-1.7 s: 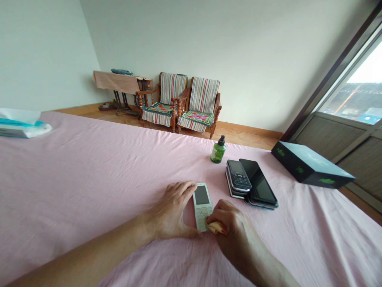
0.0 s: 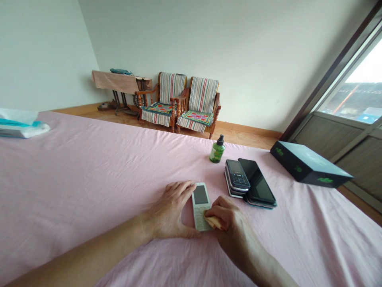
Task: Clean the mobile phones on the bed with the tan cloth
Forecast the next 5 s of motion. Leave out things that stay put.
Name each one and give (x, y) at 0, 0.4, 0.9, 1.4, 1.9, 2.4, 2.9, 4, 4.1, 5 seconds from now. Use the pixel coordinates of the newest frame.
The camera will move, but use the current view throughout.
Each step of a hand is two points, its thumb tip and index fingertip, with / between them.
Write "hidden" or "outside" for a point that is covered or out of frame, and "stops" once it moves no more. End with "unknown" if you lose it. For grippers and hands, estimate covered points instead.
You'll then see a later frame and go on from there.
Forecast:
tan cloth: (214, 222) (208, 223) (213, 221) (210, 221) (209, 221) (221, 216) (218, 216) (212, 217) (206, 219) (202, 220)
right hand: (218, 222)/(206, 228) (210, 222)/(198, 227) (215, 220)/(205, 227) (212, 221)/(203, 228) (211, 221)/(202, 230) (223, 217)/(216, 225) (219, 215)/(210, 217) (211, 214)/(201, 217) (207, 215)/(196, 219) (204, 217)/(195, 223)

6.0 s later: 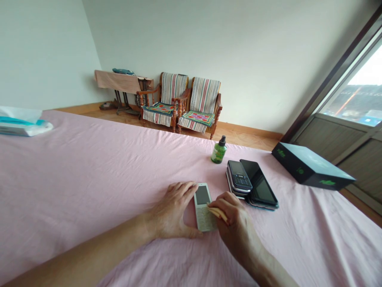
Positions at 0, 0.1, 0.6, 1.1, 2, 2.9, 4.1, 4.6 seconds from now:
tan cloth: (218, 213) (214, 213) (214, 213) (214, 224) (211, 219) (217, 228) (218, 241) (236, 226)
right hand: (216, 212)/(208, 219) (216, 212)/(208, 220) (214, 212)/(204, 215) (215, 219)/(207, 230) (214, 215)/(204, 223) (220, 226)/(215, 240) (214, 231)/(215, 254) (240, 225)/(235, 240)

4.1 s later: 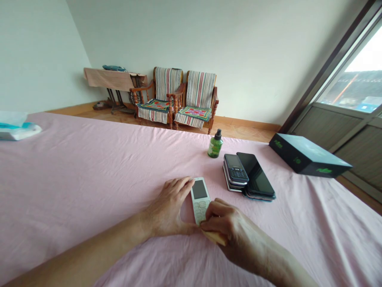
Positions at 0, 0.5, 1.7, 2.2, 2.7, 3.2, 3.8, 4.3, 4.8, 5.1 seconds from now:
white keypad phone with green trim: (201, 201) (202, 201) (196, 187) (195, 190) (198, 185) (198, 191) (201, 190) (200, 191) (194, 195) (189, 189)
tan cloth: (214, 236) (232, 219) (214, 215) (209, 174) (201, 192) (206, 176) (197, 221) (196, 228) (209, 187) (214, 185)
left hand: (200, 233)/(199, 183) (198, 231)/(199, 183) (190, 204)/(197, 198) (187, 210)/(196, 209) (191, 210)/(198, 211) (191, 211)/(200, 210) (191, 214)/(189, 213) (193, 210)/(188, 215) (183, 206)/(185, 207) (174, 196)/(183, 192)
right hand: (210, 226)/(212, 248) (236, 218)/(232, 233) (205, 207)/(202, 208) (211, 174)/(201, 178) (201, 187)/(194, 194) (210, 175)/(200, 178) (199, 214)/(184, 211) (198, 220)/(184, 214) (210, 185)/(201, 185) (216, 185)/(206, 180)

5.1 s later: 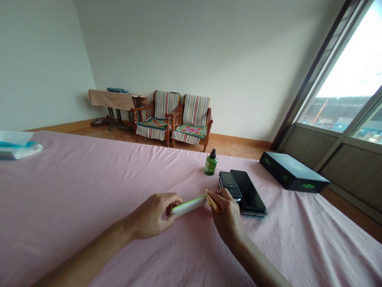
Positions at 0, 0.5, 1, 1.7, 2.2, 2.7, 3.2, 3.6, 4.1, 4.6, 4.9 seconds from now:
white keypad phone with green trim: (189, 206) (186, 203) (187, 202) (188, 203) (189, 198) (189, 208) (188, 210) (189, 217) (188, 217) (190, 219) (200, 222)
tan cloth: (212, 202) (204, 206) (206, 204) (206, 210) (207, 208) (209, 217) (212, 211) (208, 205) (193, 227) (205, 205) (208, 204)
left hand: (174, 214)/(184, 210) (180, 203)/(181, 206) (182, 202)/(183, 203) (182, 201)/(182, 204) (182, 197)/(183, 200) (194, 227)/(195, 191) (182, 218)/(199, 203) (189, 225)/(203, 216) (187, 229)/(192, 234) (192, 236)/(202, 215) (191, 254)/(203, 221)
right hand: (213, 202)/(204, 197) (207, 208)/(198, 212) (205, 205)/(200, 211) (204, 208)/(201, 219) (202, 205)/(206, 217) (202, 208)/(201, 209) (207, 205)/(205, 209) (209, 203)/(201, 206) (196, 222)/(186, 226) (207, 202)/(198, 198) (211, 204)/(200, 195)

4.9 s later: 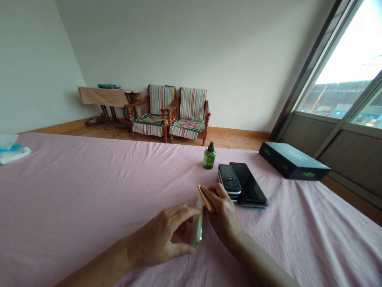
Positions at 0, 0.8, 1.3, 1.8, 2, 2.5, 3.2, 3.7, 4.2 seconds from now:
white keypad phone with green trim: (198, 219) (199, 215) (199, 216) (199, 217) (201, 216) (200, 220) (199, 216) (201, 219) (198, 210)
tan cloth: (206, 199) (203, 224) (205, 257) (206, 235) (207, 260) (207, 217) (204, 256) (211, 227) (215, 216)
left hand: (190, 252)/(202, 217) (197, 247)/(199, 194) (194, 245)/(205, 200) (201, 255)/(205, 199) (197, 245)/(205, 200) (201, 258)/(203, 196) (196, 245)/(204, 200) (199, 252)/(207, 200) (193, 222)/(201, 213)
right hand: (210, 200)/(198, 191) (206, 221)/(192, 217) (208, 252)/(190, 237) (209, 230)/(193, 226) (210, 255)/(193, 233) (209, 213)/(197, 213) (207, 261)/(189, 238) (210, 231)/(198, 211) (212, 214)/(202, 214)

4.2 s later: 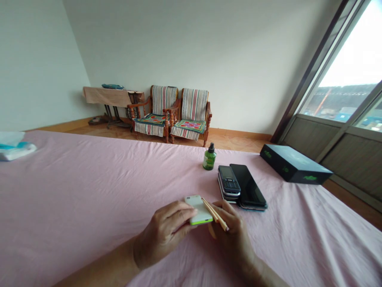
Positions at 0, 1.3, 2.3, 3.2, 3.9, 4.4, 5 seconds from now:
white keypad phone with green trim: (198, 210) (195, 202) (194, 202) (193, 204) (198, 213) (198, 218) (197, 215)
tan cloth: (214, 217) (200, 230) (210, 229) (208, 234) (208, 243) (201, 216) (202, 232)
left hand: (192, 222)/(200, 213) (192, 214)/(197, 207) (191, 213)/(195, 206) (190, 215)/(197, 209) (193, 242)/(197, 233) (198, 242)/(195, 233) (198, 245)/(194, 239)
right hand: (211, 215)/(201, 215) (206, 236)/(193, 212) (211, 225)/(201, 215) (204, 229)/(196, 227) (202, 232)/(200, 244) (199, 217)/(200, 224) (202, 228)/(199, 241)

